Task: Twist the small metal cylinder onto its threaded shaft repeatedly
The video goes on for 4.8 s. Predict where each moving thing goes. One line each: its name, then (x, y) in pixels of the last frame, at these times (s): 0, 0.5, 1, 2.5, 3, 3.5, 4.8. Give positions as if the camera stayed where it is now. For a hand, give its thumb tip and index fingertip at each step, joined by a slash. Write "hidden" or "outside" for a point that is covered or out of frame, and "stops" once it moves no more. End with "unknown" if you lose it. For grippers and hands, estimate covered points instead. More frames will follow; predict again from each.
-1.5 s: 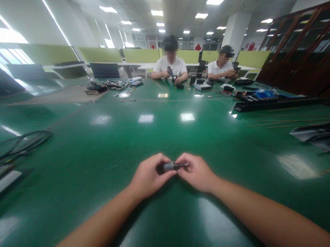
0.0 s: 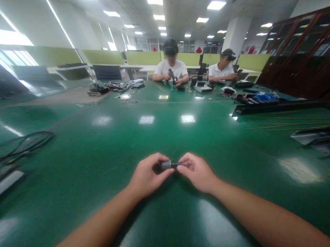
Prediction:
right hand: (178, 168)/(179, 166) (179, 166)/(180, 165) (180, 164)/(181, 162) (177, 163)/(179, 161) (177, 165)/(179, 163) (177, 167)/(177, 165) (172, 179)/(171, 178)

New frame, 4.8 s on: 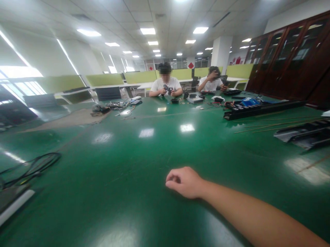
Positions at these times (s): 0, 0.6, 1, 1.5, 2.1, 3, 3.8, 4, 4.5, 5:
right hand: (167, 185)/(166, 184) (169, 187)/(167, 185) (170, 188)/(168, 185) (174, 180)/(169, 166) (175, 184)/(168, 170) (174, 180)/(172, 158) (173, 177)/(171, 170) (174, 177)/(171, 170) (173, 177)/(172, 174) (173, 176)/(173, 174)

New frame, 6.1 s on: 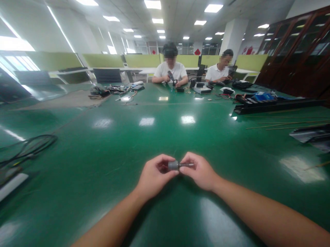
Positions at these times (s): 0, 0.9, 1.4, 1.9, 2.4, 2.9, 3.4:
small metal cylinder on threaded shaft: (174, 165) (171, 164) (171, 163) (169, 162) (169, 161) stops
left hand: (179, 172)/(175, 163) (176, 169)/(172, 161) (176, 169)/(171, 160) (175, 168)/(170, 160) (174, 167)/(169, 158) stops
right hand: (181, 170)/(183, 168) (181, 167)/(183, 165) (181, 167)/(183, 165) (181, 165)/(183, 164) (182, 164)/(184, 163) (183, 163)/(184, 163) (184, 161)/(185, 161)

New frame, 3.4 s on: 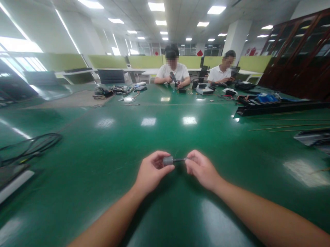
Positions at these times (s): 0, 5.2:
left hand: (175, 167)/(169, 158) (132, 174)/(128, 163)
right hand: (186, 161)/(187, 162) (176, 179)/(175, 174)

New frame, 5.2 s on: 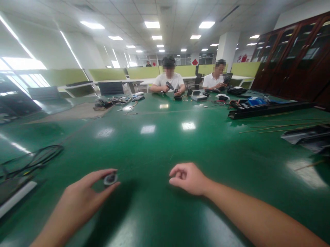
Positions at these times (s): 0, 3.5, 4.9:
small metal cylinder on threaded shaft: (110, 179) (164, 175) (168, 175)
right hand: (170, 183)/(170, 178) (173, 179)/(168, 174) (173, 178)/(174, 174)

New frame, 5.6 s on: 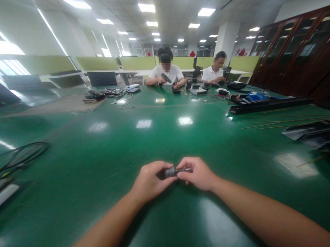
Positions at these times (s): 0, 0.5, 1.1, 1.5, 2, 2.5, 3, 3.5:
small metal cylinder on threaded shaft: (170, 172) (170, 172) (170, 172) (169, 171) (167, 170) (166, 169) stops
left hand: (175, 177)/(173, 169) (175, 178)/(172, 169) (175, 178)/(173, 169) (174, 177)/(172, 168) (172, 175)/(171, 166) (171, 174)/(169, 165) stops
right hand: (178, 176)/(178, 173) (179, 176)/(179, 173) (178, 177)/(181, 172) (178, 175)/(181, 172) (179, 174)/(183, 171) (180, 173)/(184, 170) stops

